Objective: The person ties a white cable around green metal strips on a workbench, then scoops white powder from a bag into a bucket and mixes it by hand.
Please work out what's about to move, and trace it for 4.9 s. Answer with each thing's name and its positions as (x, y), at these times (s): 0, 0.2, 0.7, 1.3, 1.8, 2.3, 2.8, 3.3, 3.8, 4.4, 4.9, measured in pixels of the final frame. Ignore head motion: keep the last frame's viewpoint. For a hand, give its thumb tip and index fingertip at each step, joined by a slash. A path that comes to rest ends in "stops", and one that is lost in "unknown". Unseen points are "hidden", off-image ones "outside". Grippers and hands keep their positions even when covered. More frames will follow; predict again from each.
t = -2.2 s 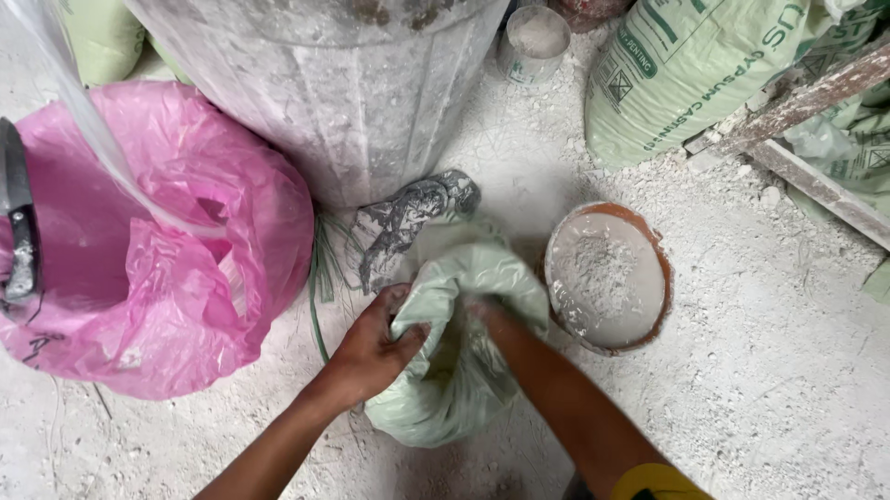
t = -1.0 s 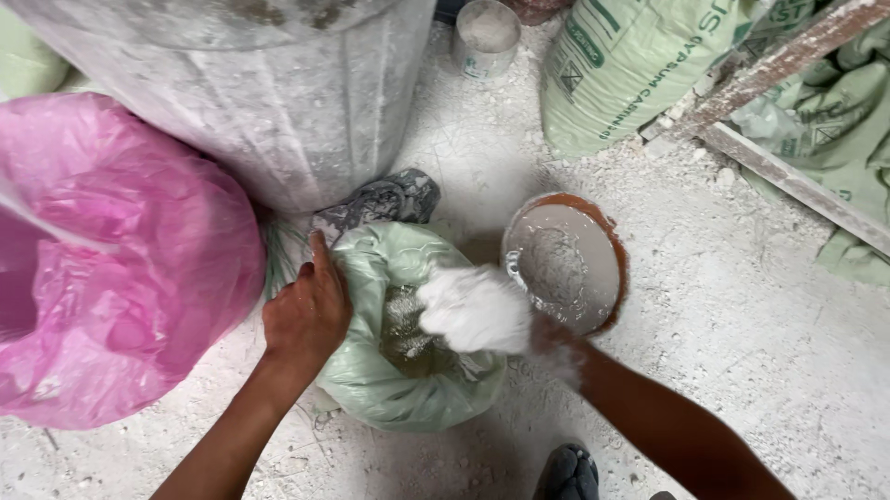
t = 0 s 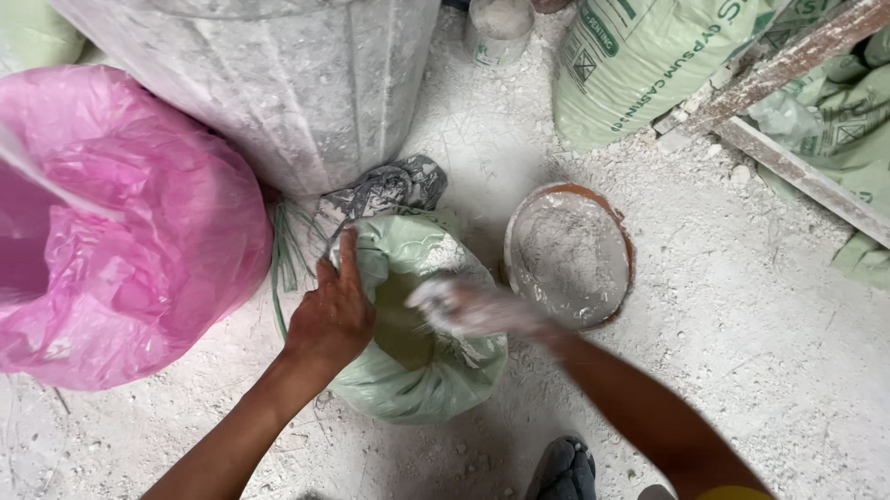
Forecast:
small open green plaster sack: (414, 319) (403, 320) (416, 316) (410, 322) (402, 318) (409, 318) (405, 320) (375, 311) (341, 274) (353, 275) (353, 275)
left hand: (368, 302)/(340, 231) (344, 303)/(323, 230) (373, 330)/(341, 260) (355, 301)/(331, 241) (350, 280)/(326, 227) (358, 282)/(337, 225) (404, 294)/(404, 248) (458, 404)/(480, 371) (408, 335)/(415, 291) (457, 337)/(455, 313) (422, 291)/(418, 276)
right hand: (423, 309)/(413, 306) (397, 275)/(396, 272) (413, 242)/(416, 239) (348, 327)/(353, 324) (410, 313)/(398, 324) (399, 304)/(379, 317) (536, 252)/(518, 263) (582, 235)/(580, 236) (590, 257)/(578, 244) (578, 223)/(594, 237) (559, 227)/(563, 232)

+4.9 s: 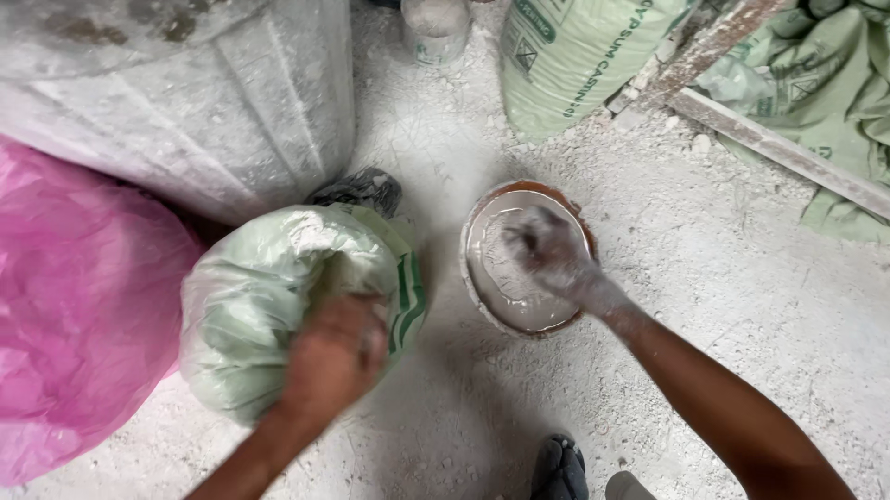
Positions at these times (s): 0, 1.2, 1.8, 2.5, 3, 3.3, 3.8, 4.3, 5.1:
small open green plaster sack: (298, 308) (341, 348) (307, 325) (335, 309) stops
orange mixing bucket: (527, 258) (527, 258) (527, 258) (525, 261) (638, 301) outside hidden hidden hidden
left hand: (370, 320)/(367, 304) (311, 348)/(309, 312) (429, 366)/(414, 324) (492, 295)/(484, 297) (536, 370)/(516, 396) outside unknown
right hand: (511, 231)/(516, 234) (344, 357)/(337, 358) (541, 246)/(537, 247) (566, 207)/(563, 215) (702, 224)/(696, 229) outside unknown

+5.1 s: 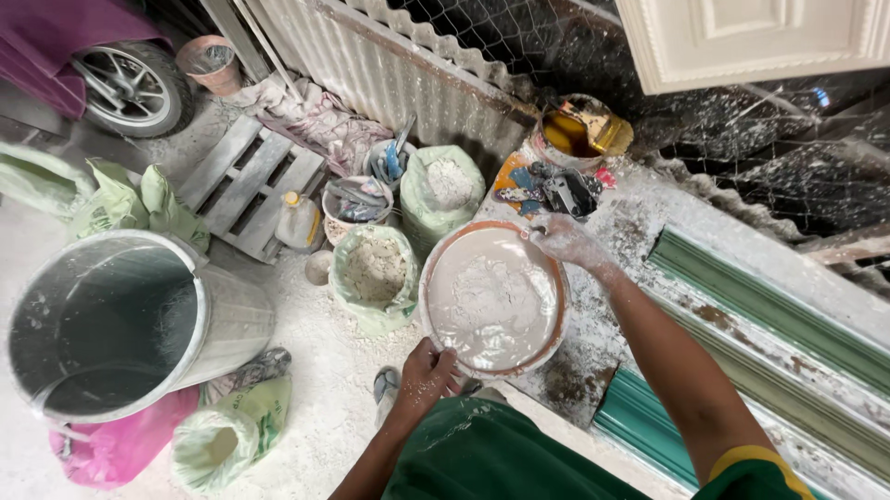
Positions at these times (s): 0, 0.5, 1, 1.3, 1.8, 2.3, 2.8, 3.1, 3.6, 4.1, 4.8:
small open green plaster sack: (229, 436) (229, 436) (229, 436) (229, 436) (229, 436) (228, 434) (245, 419) (267, 409) (288, 407) (281, 412) (262, 401)
left hand: (451, 349)/(447, 357) (398, 346)/(418, 361) (380, 378)/(398, 390) (359, 401)/(376, 410) outside (185, 457)/(163, 463) (178, 458)/(186, 455) (204, 464)/(203, 462) (220, 450)/(224, 446) (216, 439)/(224, 441) (196, 457)/(193, 456)
right hand: (525, 239)/(520, 225) (509, 313)/(498, 282) (506, 302)/(493, 287) (517, 282)/(516, 262) (199, 470)/(194, 459) (230, 447)/(230, 440) (245, 410)/(245, 408) (262, 370)/(262, 366) (271, 389)/(275, 382) (265, 441)/(268, 438) (232, 442)/(229, 436)

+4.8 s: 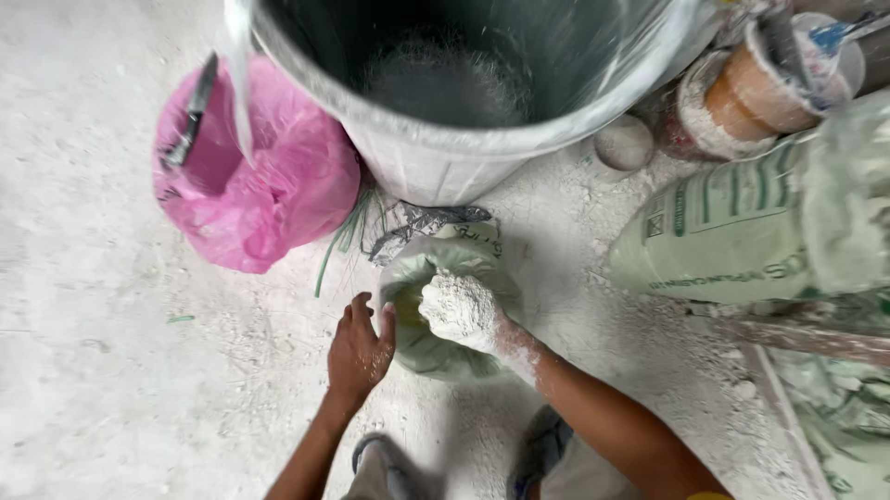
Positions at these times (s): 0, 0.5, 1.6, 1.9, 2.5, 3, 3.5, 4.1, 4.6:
left hand: (389, 309)/(369, 300) (476, 409)/(521, 374) outside unknown
right hand: (431, 316)/(423, 302) outside/(790, 474) unknown

